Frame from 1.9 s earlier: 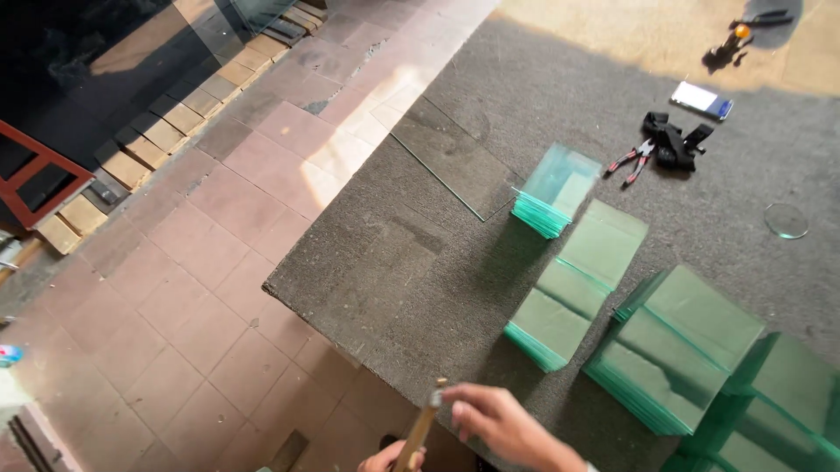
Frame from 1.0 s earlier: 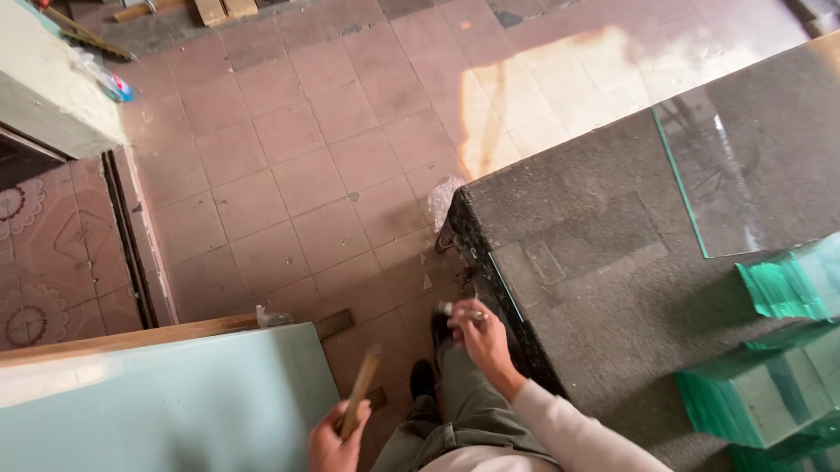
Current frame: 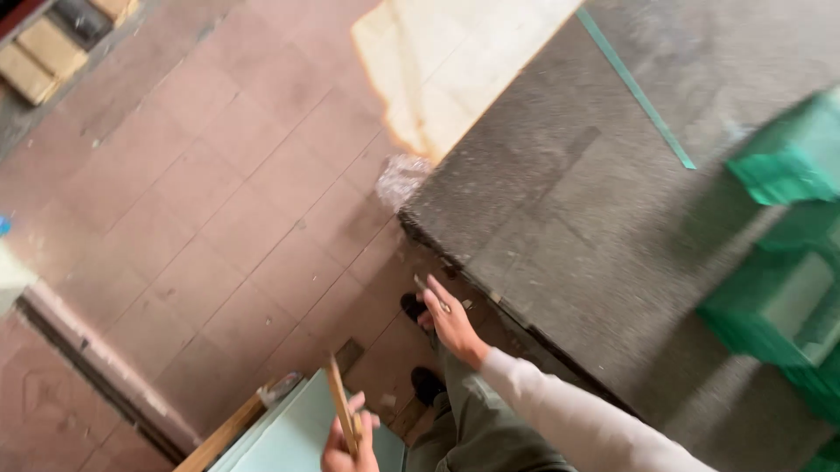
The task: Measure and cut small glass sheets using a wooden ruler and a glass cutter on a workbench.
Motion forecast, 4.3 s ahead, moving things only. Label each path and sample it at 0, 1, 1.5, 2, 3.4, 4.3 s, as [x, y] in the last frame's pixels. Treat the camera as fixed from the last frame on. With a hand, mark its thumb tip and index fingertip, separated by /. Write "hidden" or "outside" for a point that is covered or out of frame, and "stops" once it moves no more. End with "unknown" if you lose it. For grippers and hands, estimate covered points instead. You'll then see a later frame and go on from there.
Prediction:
wooden ruler: [344, 409] [490, 324] [477, 309] [444, 301] [418, 291] [421, 291]
pen-shaped glass cutter: [434, 296] [794, 369] [745, 311] [666, 251] [527, 209] [515, 224]
clear glass sheet: [538, 249] [569, 239] [549, 223] [543, 224] [528, 213] [528, 213]
left hand: [364, 414]/[362, 396] [497, 296]/[502, 298] [483, 278]/[484, 278] [441, 280]/[442, 295] [442, 260]/[434, 275] [444, 260]/[436, 275]
right hand: [428, 294]/[430, 275] [812, 372]/[763, 338] [764, 311]/[709, 289] [660, 244]/[640, 241] [504, 218]/[492, 212] [494, 223]/[498, 223]

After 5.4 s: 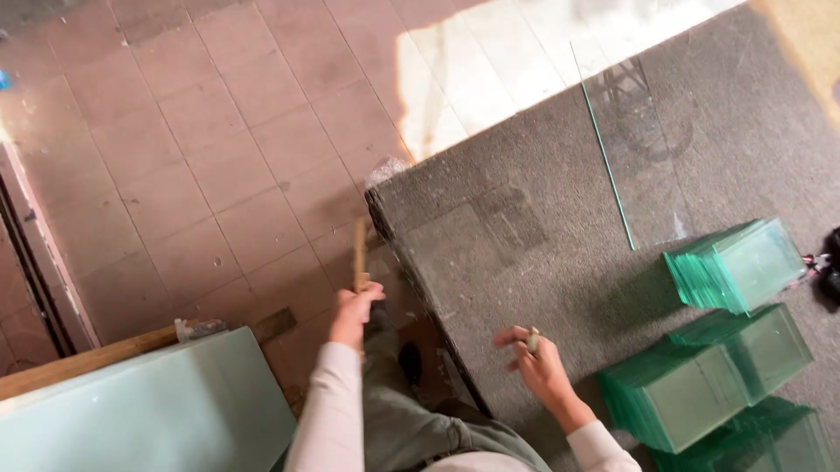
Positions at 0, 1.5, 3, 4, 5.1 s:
wooden ruler: [360, 282] [357, 259] [400, 272] [358, 296] [358, 252]
pen-shaped glass cutter: [528, 346] [464, 220] [546, 328] [569, 314] [478, 209]
clear glass sheet: [462, 249] [455, 235] [464, 247] [434, 260] [444, 259]
left hand: [383, 294]/[379, 288] [390, 239]/[379, 253] [417, 276]/[407, 279] [380, 267]/[373, 285] [388, 230]/[379, 244]
right hand: [517, 345]/[496, 345] [445, 215]/[444, 215] [530, 314]/[515, 319] [561, 325]/[579, 341] [466, 194]/[460, 204]

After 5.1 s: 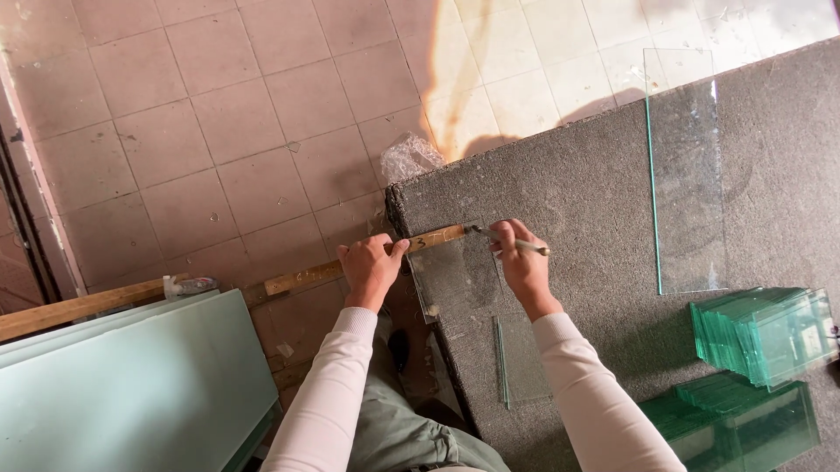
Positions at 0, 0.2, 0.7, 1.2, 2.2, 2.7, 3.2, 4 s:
wooden ruler: [367, 261] [367, 261] [368, 267] [388, 341] [420, 326] [452, 361] [468, 251] [497, 252]
pen-shaped glass cutter: [512, 241] [500, 239] [492, 258] [523, 321] [616, 401] outside outside [573, 460]
clear glass sheet: [455, 269] [455, 269] [455, 269] [455, 269] [502, 325] [535, 365] [535, 365] [545, 356]
left hand: [404, 242]/[392, 253] [404, 242]/[392, 254] [411, 246]/[395, 260] [442, 340]/[422, 351] [480, 367]/[480, 360] [518, 408]/[517, 406] [540, 292]/[526, 270] [549, 385]/[511, 351]
right hand: [502, 223]/[491, 230] [478, 227]/[478, 233] [474, 245]/[477, 253] [514, 323]/[510, 325] [642, 419]/[633, 432] unknown

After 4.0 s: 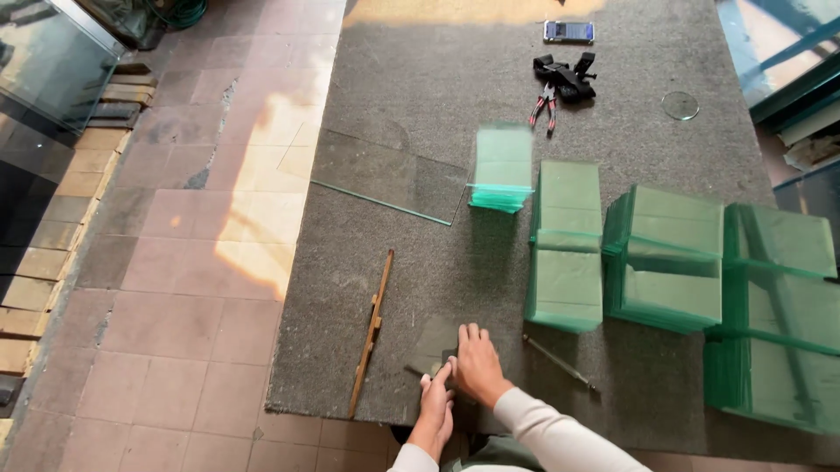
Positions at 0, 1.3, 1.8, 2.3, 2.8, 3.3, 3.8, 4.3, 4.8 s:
wooden ruler: [373, 333] [373, 333] [373, 333] [398, 326] [442, 343] [433, 358] outside [380, 457] [366, 429]
pen-shaped glass cutter: [560, 363] [560, 363] [560, 363] [560, 363] [560, 363] [560, 363] [547, 350] [440, 359] [394, 314]
clear glass sheet: [444, 347] [466, 288] stops
long clear glass sheet: [377, 176] [377, 176] [371, 184] [309, 249] [380, 327] [368, 345] [368, 345] [361, 346] [351, 332]
small rectangular glass piece: [444, 347] [468, 292] [469, 291] [469, 291] [469, 291] [469, 291] [469, 291] hidden hidden
small rectangular glass piece: [444, 347] [469, 292] [469, 291] [469, 291] [469, 291] [469, 291] [469, 291] hidden hidden
left hand: [447, 368]/[428, 373] [320, 182]/[308, 191] [306, 131]/[282, 131] [215, 256]/[212, 266] [316, 428]/[322, 432] [400, 377]/[420, 381] [322, 468]/outside [347, 454]/[343, 463] [326, 442]/[327, 447]
right hand: [453, 356]/[463, 332] [474, 269]/[472, 278] unknown

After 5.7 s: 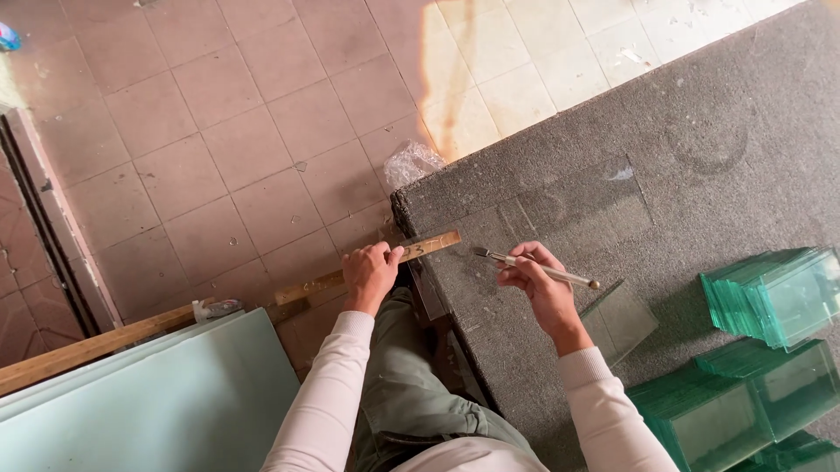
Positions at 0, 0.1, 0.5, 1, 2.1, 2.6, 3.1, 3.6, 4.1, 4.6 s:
wooden ruler: [369, 269] [366, 264] [368, 266] [367, 268] [400, 280] [364, 326] [370, 293] [374, 268] [376, 270] [382, 287]
pen-shaped glass cutter: [537, 267] [528, 253] [497, 221] [486, 237] [560, 357] [481, 344] [644, 339] [595, 277] [497, 240] [498, 272]
long clear glass sheet: [532, 236] [532, 236] [532, 236] [532, 236] [533, 242] [527, 254] [524, 253] [515, 246] stops
small rectangular glass piece: hidden hidden hidden hidden hidden [447, 323] [622, 339] [614, 328] stops
left hand: [400, 249]/[389, 259] [402, 244]/[387, 254] [405, 238]/[388, 250] [406, 240]/[388, 254] [436, 287]/[411, 289] [407, 330]/[405, 335] [409, 278]/[397, 288] [419, 250]/[403, 260] [416, 250]/[399, 260] [426, 266]/[404, 277]
right hand: [518, 258]/[514, 253] [505, 243]/[501, 238] [473, 211]/[471, 203] [464, 228]/[464, 227] [544, 354]/[530, 357] [475, 368]/[478, 363] [622, 348]/[620, 346] [583, 262]/[571, 267] [475, 232]/[475, 231] [481, 254]/[482, 260]

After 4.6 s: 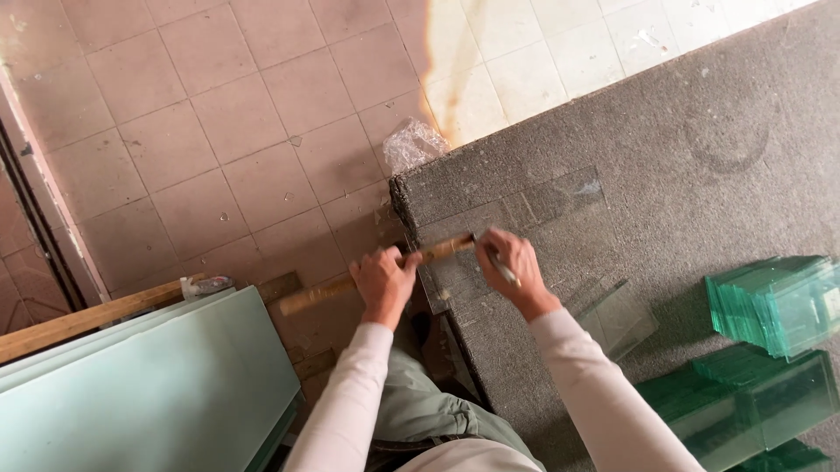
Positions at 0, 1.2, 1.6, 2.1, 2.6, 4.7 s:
wooden ruler: [377, 273] [394, 336] [379, 293] [374, 261] [371, 256] hidden
pen-shaped glass cutter: [499, 265] [485, 342] [663, 345] [602, 284] [499, 231] [521, 348]
long clear glass sheet: [517, 239] [510, 261] [501, 253] [493, 250] [493, 250] hidden
small rectangular glass piece: hidden [449, 303] [621, 335] [617, 324] stops
left hand: [423, 256]/[400, 267] [420, 336]/[415, 335] [412, 273]/[398, 285] [415, 239]/[397, 249] [410, 240]/[394, 249] unknown
right hand: [482, 247]/[483, 254] [467, 360]/[462, 348] [631, 355]/[626, 351] [586, 266]/[571, 274] [476, 223]/[478, 223] [516, 361]/[502, 358]

